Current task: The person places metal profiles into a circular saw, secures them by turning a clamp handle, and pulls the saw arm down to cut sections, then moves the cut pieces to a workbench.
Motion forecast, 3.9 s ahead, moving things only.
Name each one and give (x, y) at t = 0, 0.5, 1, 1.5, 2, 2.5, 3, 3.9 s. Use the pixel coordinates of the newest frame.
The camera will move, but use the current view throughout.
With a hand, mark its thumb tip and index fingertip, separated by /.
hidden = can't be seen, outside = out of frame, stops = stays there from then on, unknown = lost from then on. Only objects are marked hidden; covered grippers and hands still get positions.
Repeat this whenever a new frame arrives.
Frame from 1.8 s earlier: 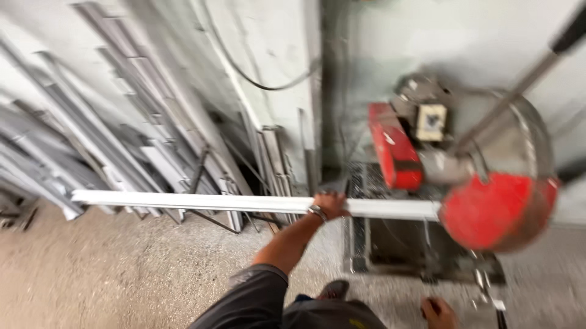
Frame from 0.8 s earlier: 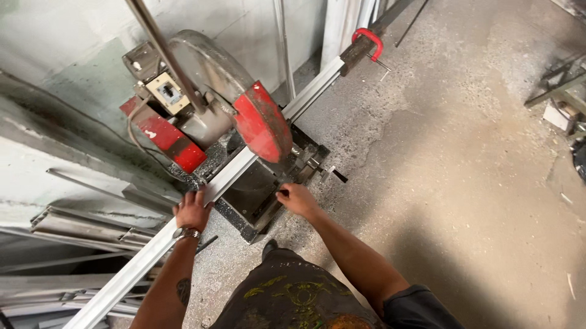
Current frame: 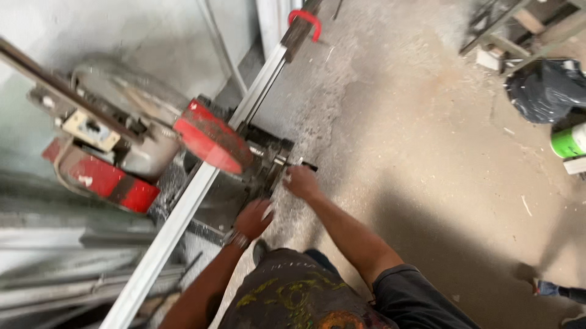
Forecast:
left hand: (272, 212)/(271, 200) (307, 172)/(292, 160) (296, 168)/(291, 160) (297, 160)/(286, 169) (304, 159)/(303, 167) (292, 171)/(293, 175) (274, 110)/(263, 103) (251, 90)/(249, 86)
right hand: (282, 183)/(286, 178) (293, 158)/(301, 170) (289, 161)/(300, 169) (297, 170)/(302, 172) (305, 181)/(303, 178) (299, 170)/(302, 173) (269, 96)/(261, 83) (272, 78)/(260, 72)

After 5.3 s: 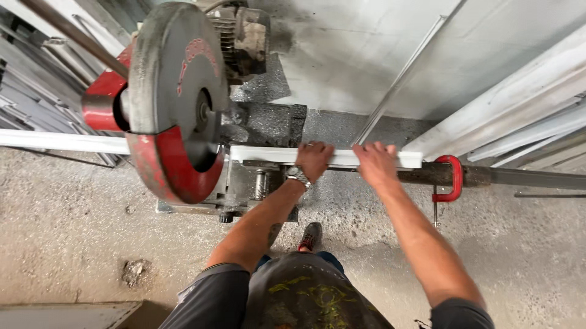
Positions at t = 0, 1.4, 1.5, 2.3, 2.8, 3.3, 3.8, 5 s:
short white metal profile: (328, 157) (320, 117) (310, 116) (325, 133) outside outside outside outside
left hand: (327, 162)/(330, 151) (310, 136)/(296, 116) (303, 129)/(287, 108) (328, 132)/(300, 119) outside outside outside unknown
right hand: (362, 169)/(357, 156) (317, 146)/(328, 153) (310, 141)/(334, 143) (329, 160)/(345, 124) outside outside outside outside

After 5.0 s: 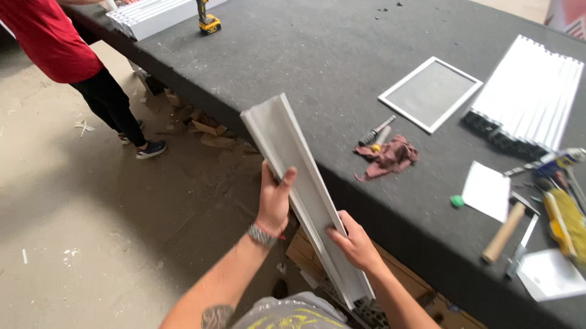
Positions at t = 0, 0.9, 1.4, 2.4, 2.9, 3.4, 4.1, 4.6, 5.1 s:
short white metal profile: (307, 196) (302, 98) (303, 98) hidden hidden hidden hidden hidden hidden
left hand: (292, 169)/(282, 157) (304, 97)/(306, 88) (304, 99)/(308, 94) outside outside unknown
right hand: (327, 229)/(329, 223) (301, 102)/(314, 98) (302, 100)/(312, 94) outside unknown

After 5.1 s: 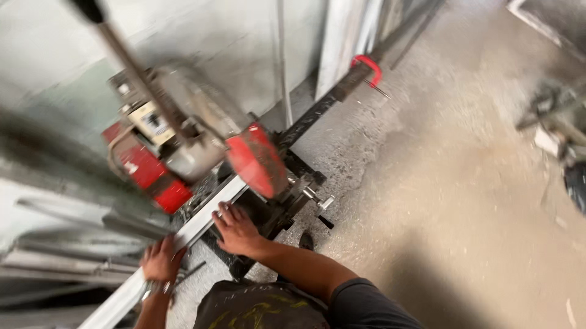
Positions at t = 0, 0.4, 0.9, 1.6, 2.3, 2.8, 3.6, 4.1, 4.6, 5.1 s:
long white metal profile: (169, 245) (189, 227) (155, 267) (171, 246) (188, 232) (198, 222) (170, 252) (168, 244) (168, 239) (164, 249)
left hand: (186, 249)/(170, 234) (199, 234)/(183, 225) (196, 237)/(189, 221) (175, 255)/(159, 241) (179, 252)/(163, 244) (194, 235)/(177, 230) (202, 218)/(194, 203) (211, 218)/(195, 204) stops
right hand: (216, 244)/(213, 212) (221, 240)/(218, 210) (224, 235)/(218, 207) (213, 233)/(218, 202) (216, 233)/(219, 207) (216, 233)/(219, 206) (208, 240)/(211, 207) (307, 228)/(316, 204) (310, 222)/(320, 194) (312, 200)/(320, 205)

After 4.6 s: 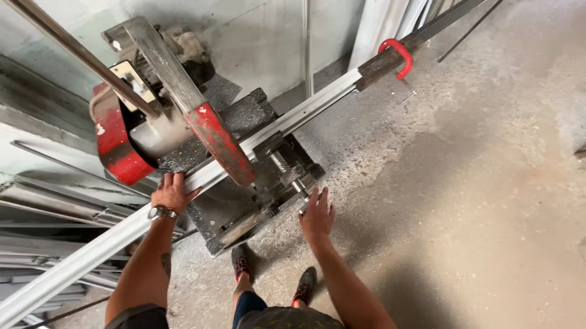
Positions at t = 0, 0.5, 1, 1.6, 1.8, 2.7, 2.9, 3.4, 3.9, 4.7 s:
long white metal profile: (165, 203) (154, 213) (156, 210) (164, 202) (161, 206) (183, 194) (192, 188) (191, 193) (197, 186) (157, 208)
vise crank handle: (309, 207) (316, 196) (324, 201) (304, 202) (309, 198) hidden hidden hidden hidden hidden
red circular saw arm with lever: (169, 126) (169, 126) (169, 126) (169, 126) (169, 126) (169, 126) (169, 126) (173, 133) (170, 133) (174, 140)
left hand: (199, 191)/(181, 179) (199, 191)/(182, 179) (199, 191)/(182, 179) (198, 192)/(181, 179) (197, 191)/(178, 178) (193, 195)/(177, 180) (195, 198)/(178, 184) (198, 199)/(181, 184) (197, 198)/(181, 184) (183, 191)/(170, 175)
right hand: (299, 216)/(315, 188) (305, 193)/(315, 198) (292, 210)/(307, 189) (297, 204)/(306, 198) (298, 204)/(300, 198) (88, 200)/(96, 193) outside outside outside outside

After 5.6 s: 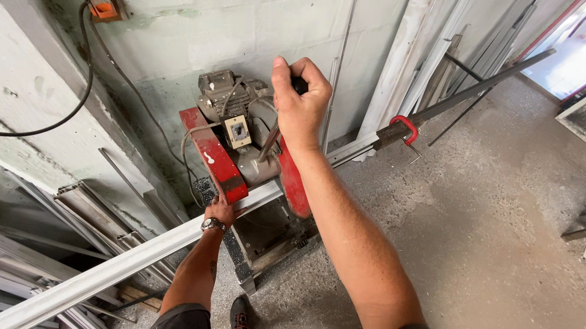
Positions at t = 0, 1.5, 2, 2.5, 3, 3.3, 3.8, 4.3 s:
long white metal profile: (192, 231) (193, 235) (180, 240) (184, 236) (185, 235) (186, 234) (189, 232) (195, 230)
right hand: (279, 61)/(289, 91) (282, 78)/(286, 100) (286, 77)/(294, 105) (291, 85)/(297, 112) (296, 94)/(302, 119) (299, 99)/(305, 124) (303, 109)/(306, 131) (305, 124)/(301, 144)

